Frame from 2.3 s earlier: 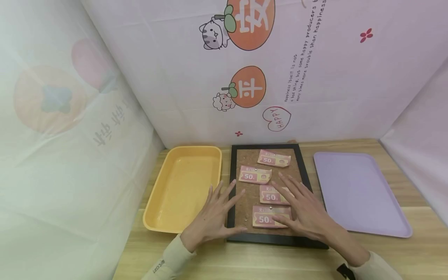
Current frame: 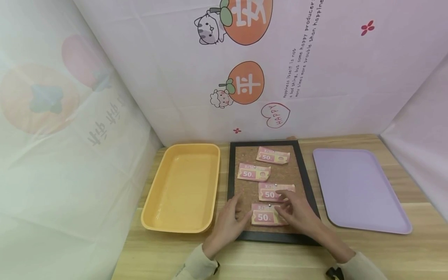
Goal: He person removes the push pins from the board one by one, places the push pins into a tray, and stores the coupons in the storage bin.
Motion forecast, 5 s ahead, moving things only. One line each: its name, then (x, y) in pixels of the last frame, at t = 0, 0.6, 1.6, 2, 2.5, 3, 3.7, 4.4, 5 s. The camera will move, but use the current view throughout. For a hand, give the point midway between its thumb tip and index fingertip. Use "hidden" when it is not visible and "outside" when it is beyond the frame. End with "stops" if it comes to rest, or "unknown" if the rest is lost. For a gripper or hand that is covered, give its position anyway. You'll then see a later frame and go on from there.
left hand: (251, 201) (253, 202) (259, 203) (259, 204) (261, 206) (262, 208) stops

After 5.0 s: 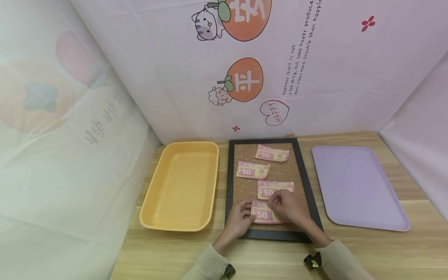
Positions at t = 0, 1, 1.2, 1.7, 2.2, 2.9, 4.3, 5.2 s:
pink and yellow coupon: (270, 212) (269, 213) (269, 213) (267, 212) (260, 204) (255, 197) (224, 184) (202, 181)
small metal push pin: (269, 201) (268, 203) (268, 203) (266, 200) (267, 192) (273, 186) (314, 173) (339, 179)
left hand: (260, 208) (259, 209) (259, 209) (257, 208) (249, 199) (243, 193) (212, 183) (191, 180)
right hand: (274, 205) (273, 205) (273, 206) (271, 201) (272, 194) (278, 188) (319, 174) (344, 179)

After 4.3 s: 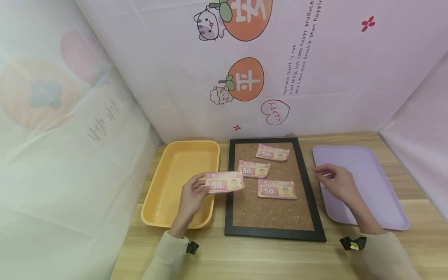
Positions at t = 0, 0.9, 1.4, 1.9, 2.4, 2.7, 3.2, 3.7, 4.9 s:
pink and yellow coupon: (225, 183) (204, 179) (198, 171) (197, 168) (196, 163) (197, 163) (196, 163) (198, 167) (200, 171)
small metal push pin: (314, 172) (339, 178) (344, 182) (345, 186) (343, 187) stops
left hand: (212, 181) (192, 178) (187, 172) (186, 169) (186, 165) (187, 165) (187, 165) (189, 168) (190, 168)
right hand: (319, 173) (344, 178) (349, 183) (352, 187) stops

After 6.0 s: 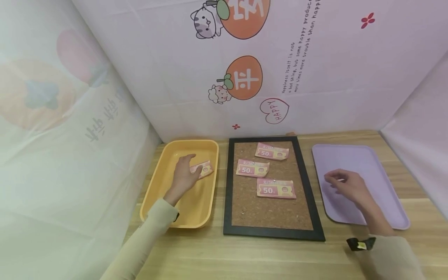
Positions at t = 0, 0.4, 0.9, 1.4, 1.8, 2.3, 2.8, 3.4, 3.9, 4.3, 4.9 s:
left hand: (203, 161) (215, 161) (228, 163) (243, 168) (249, 172) (253, 177) (257, 180) (261, 182) (263, 182) (265, 180) (269, 180)
right hand: (330, 177) (324, 175) (316, 176) (304, 178) (298, 178) (290, 179) (284, 181) (281, 181) stops

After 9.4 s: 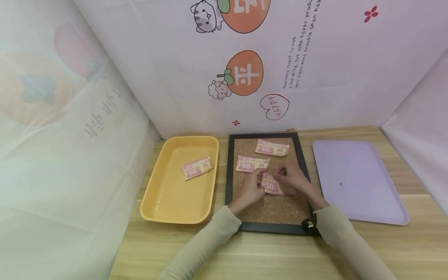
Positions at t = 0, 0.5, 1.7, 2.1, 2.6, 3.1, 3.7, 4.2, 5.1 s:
pink and yellow coupon: (277, 185) (275, 185) (268, 173) (260, 169) (243, 163) (220, 160) (206, 159) (197, 157) (194, 156)
small metal push pin: (275, 173) (274, 173) (280, 165) (285, 164) (292, 164) (302, 167) (314, 166) (324, 168) (337, 173)
left hand: (268, 179) (267, 179) (257, 168) (250, 164) (234, 160) (211, 158) (196, 159) (187, 157) (185, 156)
right hand: (279, 176) (278, 177) (284, 167) (289, 166) (298, 165) (307, 167) (319, 168) (329, 168) (343, 174)

